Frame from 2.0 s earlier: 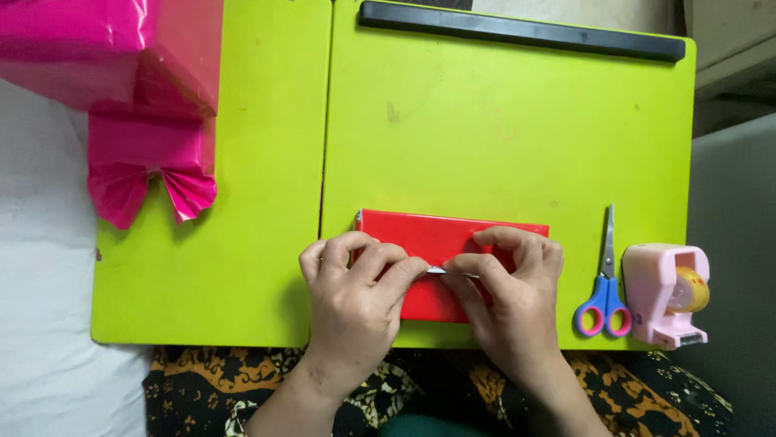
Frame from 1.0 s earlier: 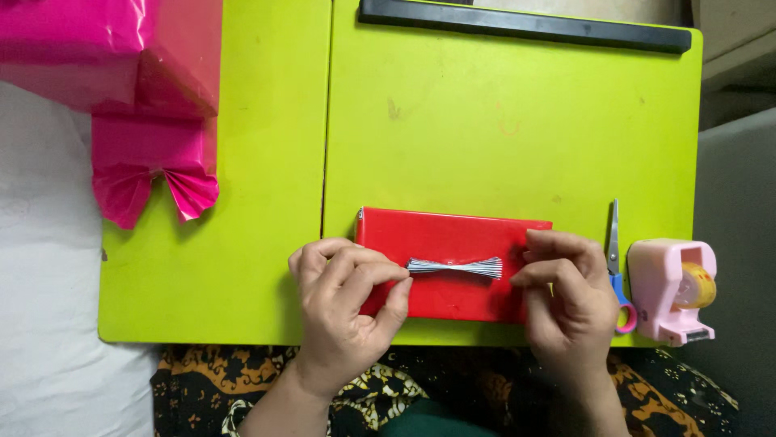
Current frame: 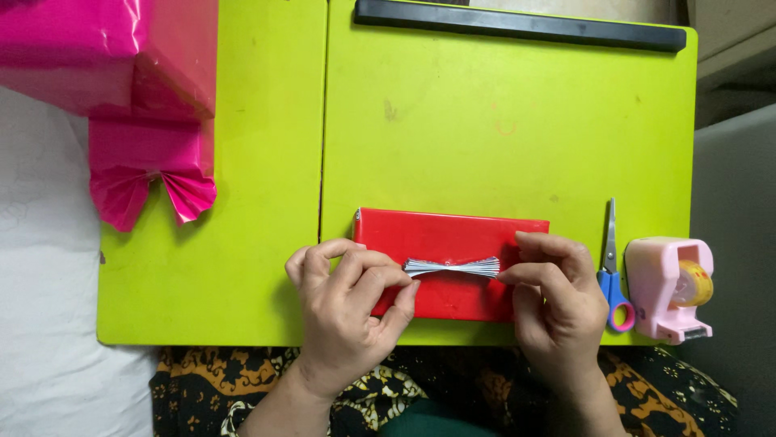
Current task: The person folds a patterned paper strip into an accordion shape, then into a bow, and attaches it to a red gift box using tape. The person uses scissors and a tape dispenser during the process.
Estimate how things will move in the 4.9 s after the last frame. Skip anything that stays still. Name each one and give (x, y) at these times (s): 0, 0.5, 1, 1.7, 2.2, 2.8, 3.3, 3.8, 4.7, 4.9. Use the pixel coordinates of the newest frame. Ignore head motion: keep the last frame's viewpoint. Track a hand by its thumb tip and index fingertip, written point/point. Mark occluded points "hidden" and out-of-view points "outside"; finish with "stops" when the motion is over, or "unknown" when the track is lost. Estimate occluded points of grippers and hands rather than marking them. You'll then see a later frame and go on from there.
pleated white paper bow: (451, 267) (450, 266) (447, 268) (442, 277) (442, 274) (442, 273) (441, 271) (442, 265) (466, 272) (466, 272)
left hand: (414, 288)/(402, 287) (416, 286)/(410, 279) (418, 282)/(412, 282) (426, 303)/(429, 296) (413, 308)/(428, 295) (423, 309)/(429, 300) (426, 319)/(439, 304) (416, 316)/(436, 295) (681, 337)/(746, 253) (671, 317)/(736, 239)
right hand: (525, 278)/(510, 273) (512, 275)/(498, 270) (475, 281)/(485, 274) (462, 299)/(450, 292) (450, 298)/(451, 291) (450, 305)/(448, 293) (445, 317)/(439, 301) (461, 314)/(447, 295) (697, 293)/(686, 280) (678, 281)/(666, 271)

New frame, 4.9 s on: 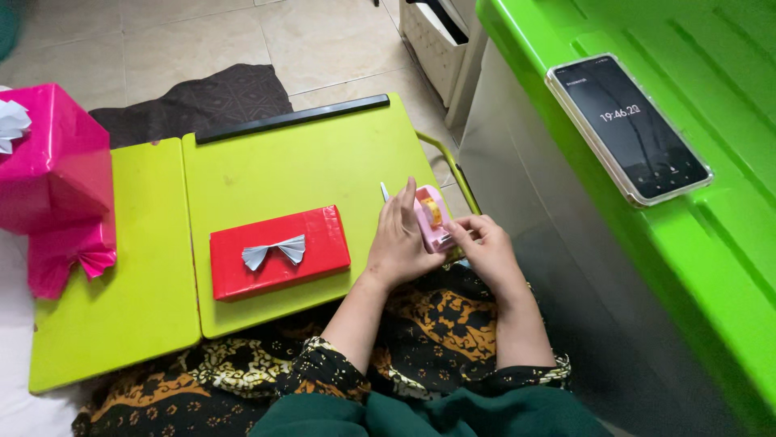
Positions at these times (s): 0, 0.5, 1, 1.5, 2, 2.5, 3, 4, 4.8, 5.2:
pleated white paper bow: (274, 250) (274, 250) (274, 250) (274, 250) (274, 250) (274, 250) (274, 250) (274, 250) (270, 264) (284, 268)
left hand: (451, 249)/(408, 178) (445, 249)/(411, 187) (444, 244)/(412, 189) (443, 245)/(413, 189) (443, 246)/(411, 190) (445, 247)/(411, 190) (449, 247)/(412, 192) (234, 282)/(239, 287) (220, 296)/(224, 274) (246, 291)/(242, 276)
right hand: (450, 228)/(450, 228) (445, 221)/(449, 226) (450, 237)/(448, 239) (449, 239)/(450, 235) (453, 237)/(473, 223) (449, 241)/(466, 227) (457, 245)/(472, 230) (270, 284)/(264, 266) (303, 270)/(300, 263) (309, 275)/(301, 258)

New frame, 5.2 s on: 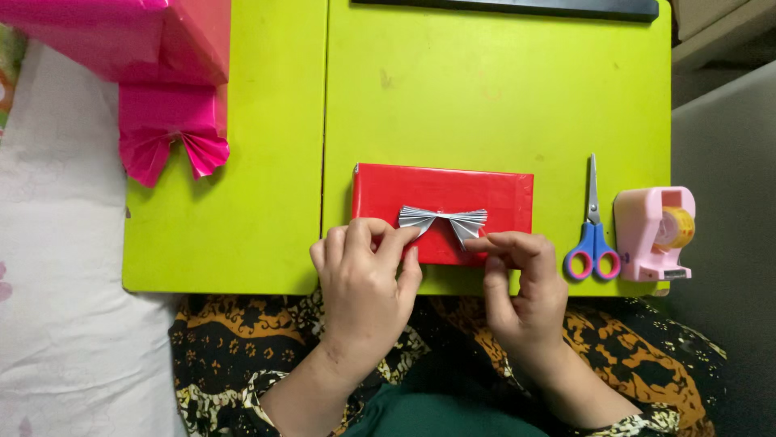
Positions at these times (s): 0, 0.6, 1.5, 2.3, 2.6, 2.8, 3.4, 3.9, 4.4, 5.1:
left hand: (413, 254)/(415, 234) (430, 253)/(426, 244) (434, 262)/(420, 255) (430, 259)/(420, 266) (430, 259)/(419, 269) (427, 256)/(416, 265) (427, 254)/(416, 271) (428, 254)/(416, 271) (426, 260)/(418, 270) (430, 262)/(420, 265)
right hand: (494, 258)/(499, 237) (469, 266)/(469, 246) (471, 266)/(468, 246) (440, 250)/(443, 244) (438, 247)/(444, 241) (436, 247)/(444, 241) (432, 247)/(441, 242) (435, 249)/(441, 237) (467, 252)/(439, 244) (456, 250)/(434, 242)

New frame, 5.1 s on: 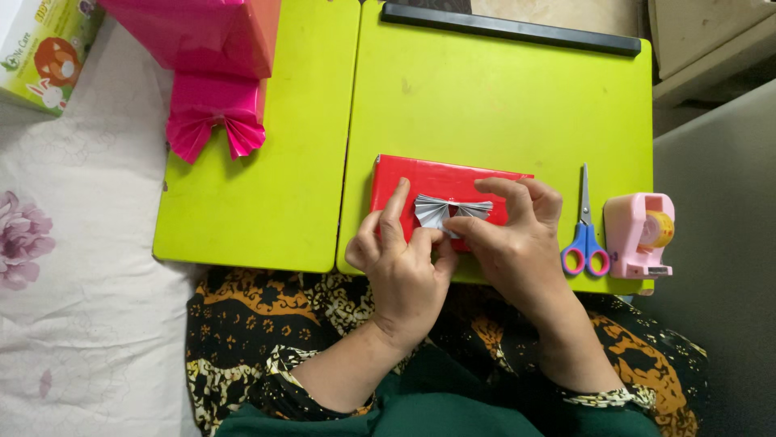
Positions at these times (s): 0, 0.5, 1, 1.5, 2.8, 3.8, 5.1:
left hand: (445, 244)/(437, 246) (445, 242)/(436, 246) (439, 250)/(433, 246) (444, 261)/(457, 236) (438, 246)/(442, 234) (438, 261)/(455, 222) (445, 226)/(426, 194)
right hand: (470, 234)/(452, 225) (465, 237)/(450, 226) (481, 234)/(458, 219) (494, 223)/(468, 212) (495, 235)/(474, 229) (487, 255)/(463, 230) (511, 220)/(499, 199)

